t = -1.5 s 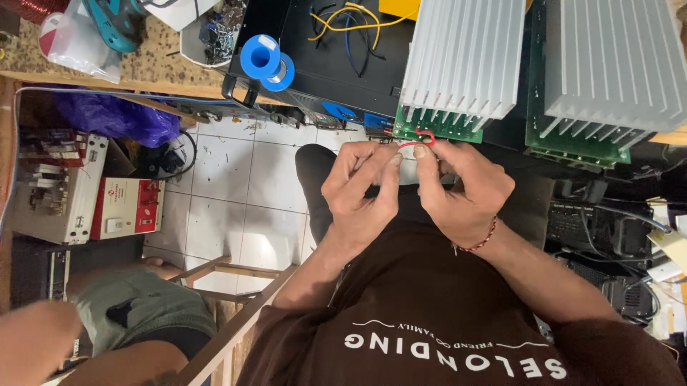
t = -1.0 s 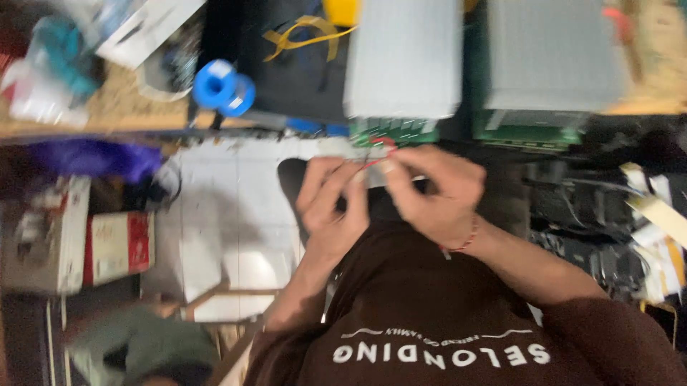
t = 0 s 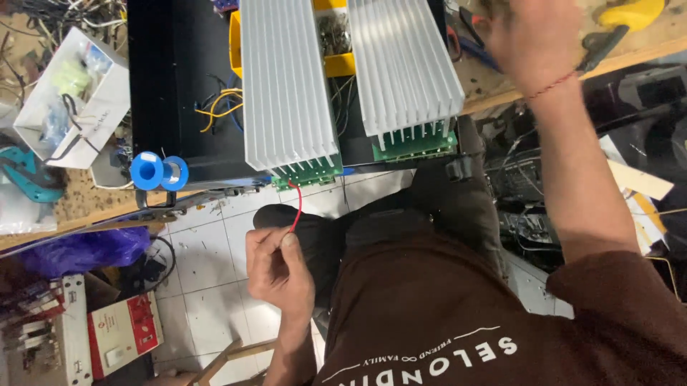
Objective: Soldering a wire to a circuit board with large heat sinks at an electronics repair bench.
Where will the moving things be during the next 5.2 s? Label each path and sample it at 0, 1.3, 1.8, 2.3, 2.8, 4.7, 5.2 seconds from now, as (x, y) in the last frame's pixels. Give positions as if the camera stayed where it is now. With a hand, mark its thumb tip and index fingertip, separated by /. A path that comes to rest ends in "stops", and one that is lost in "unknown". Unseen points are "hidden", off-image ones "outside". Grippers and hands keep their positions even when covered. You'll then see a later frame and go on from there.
red wire lead: (299, 206) (275, 221) (275, 231) (281, 226) (274, 232) (268, 206) (268, 206)
blue-handled wire cutters: (476, 50) hidden (321, 256) (310, 248) (305, 254) hidden hidden
left hand: (287, 233)/(291, 228) (279, 234)/(285, 234) (286, 247)/(288, 246) (281, 241)/(290, 236) (278, 246)/(287, 241) (330, 228)/(334, 219) (320, 230)/(326, 213)
right hand: (505, 6)/(510, 9) (478, 215)/(460, 199) (349, 256)/(350, 245) (340, 248)/(349, 237) (338, 252)/(338, 231) (455, 53)/(460, 45) unknown

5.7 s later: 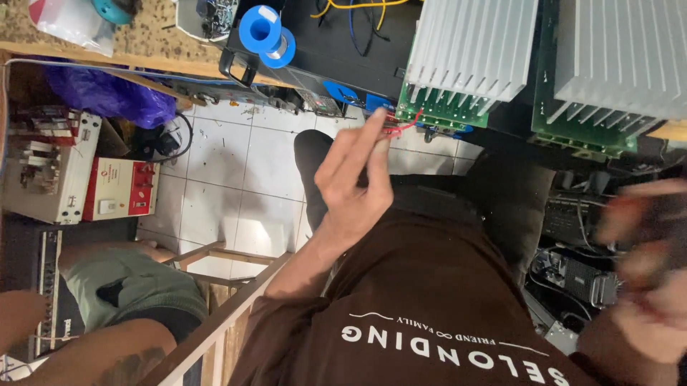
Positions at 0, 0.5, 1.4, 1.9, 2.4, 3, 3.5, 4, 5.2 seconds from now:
short red wire piece: (421, 178) (426, 178) (429, 189) (421, 213) (423, 215) (426, 191) (426, 203) (427, 217) (492, 48)
black and orange scissors: hidden (452, 202) (450, 205) (447, 202) (451, 203) (456, 211) (456, 211) (516, 233) (585, 224)
left hand: (379, 140)/(385, 119) (420, 183)/(419, 165) (429, 189)/(439, 187) (427, 188)/(436, 204) (428, 190)/(428, 209) (424, 194)/(436, 191) (424, 192)/(437, 194) (459, 206)/(464, 214) (529, 89)/(536, 131)
right hand: (603, 295)/(585, 199) (426, 239)/(464, 186) (457, 212)/(459, 202) (453, 215)/(461, 193) (466, 210)/(464, 198) (449, 223)/(470, 200) (480, 219)/(473, 199) (475, 219)/(499, 193) (528, 207)/(548, 192)

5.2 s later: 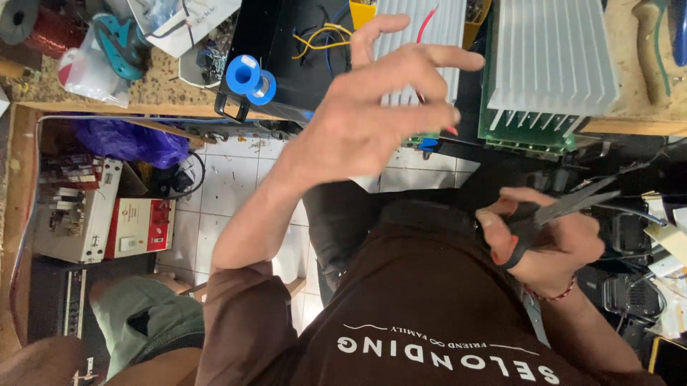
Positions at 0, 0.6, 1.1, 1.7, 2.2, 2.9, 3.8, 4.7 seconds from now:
short red wire piece: (420, 73) (400, 81) (409, 88) stops
black and orange scissors: (540, 218) (503, 212) (503, 206) (490, 204) (437, 219) (429, 189) (438, 179) (419, 176)
left hand: (438, 103)/(450, 136) (408, 99)/(430, 117) (405, 103)/(429, 95) (311, 157)/(331, 164) (347, 156)/(332, 140) (385, 163)/(375, 143) (400, 161)/(382, 149) (388, 163)/(365, 139)
right hand: (488, 207)/(506, 192) (467, 212)/(482, 192) (467, 207)/(479, 189) (454, 210)/(467, 189) (417, 225)/(435, 197) (442, 192)/(456, 165) (469, 188)/(460, 171) (444, 178)/(441, 155)

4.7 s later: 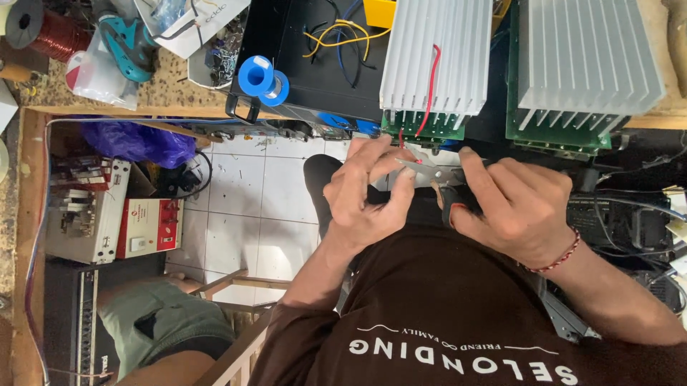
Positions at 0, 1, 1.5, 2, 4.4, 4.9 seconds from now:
red wire lead: (401, 145) (402, 145) (404, 145) (401, 145) (404, 161) (407, 155)
black and orange scissors: (442, 179) (544, 165) (601, 8) (570, 19) outside outside
left hand: (412, 167)/(388, 143) (416, 164)/(392, 151) (407, 164)/(373, 139) (408, 162)/(382, 139) (396, 165)/(372, 144) (270, 139)/(222, 130)
right hand: (469, 180)/(466, 156) (492, 163)/(532, 133) (596, 38)/(598, 20) outside/(615, 7) unknown

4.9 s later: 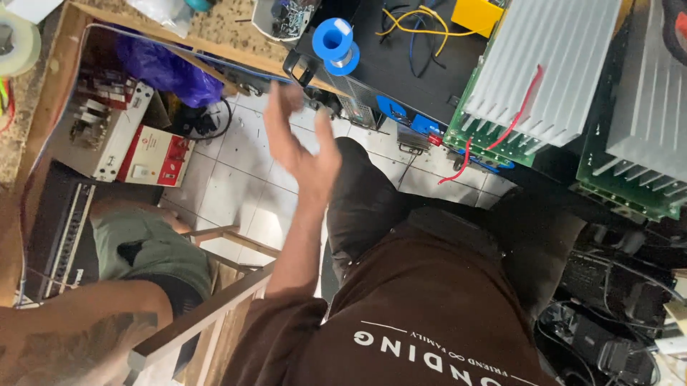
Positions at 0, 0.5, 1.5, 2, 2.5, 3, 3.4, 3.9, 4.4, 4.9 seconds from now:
blue solder spool: (336, 46) (332, 135) (425, 251) (421, 195) (428, 187) (428, 184) (429, 184) (432, 181) stops
orange soldering iron: hidden hidden (587, 242) (574, 226) (569, 216) stops
left hand: (323, 107)/(280, 84) (363, 140)/(336, 119) (461, 258)/(447, 224) (448, 190)/(423, 166) (456, 182)/(431, 155) (456, 179)/(431, 152) (459, 178)/(433, 151) (462, 175)/(435, 148) stops

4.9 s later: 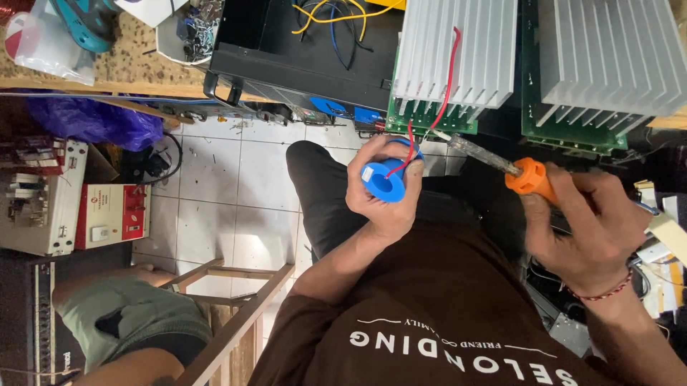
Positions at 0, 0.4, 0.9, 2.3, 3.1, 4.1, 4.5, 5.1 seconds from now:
blue solder spool: (389, 176) (389, 174) (391, 174) (374, 209) (345, 216) stops
orange soldering iron: (525, 176) (525, 176) (526, 176) (529, 183) (504, 200) stops
left hand: (415, 161)/(383, 141) (417, 160)/(383, 138) (419, 158)/(385, 139) (399, 192)/(368, 176) (377, 199)/(338, 181) stops
right hand: (530, 183)/(545, 171) (538, 181)/(548, 171) (532, 182)/(550, 169) (533, 195)/(553, 179) (516, 218)/(532, 186) stops

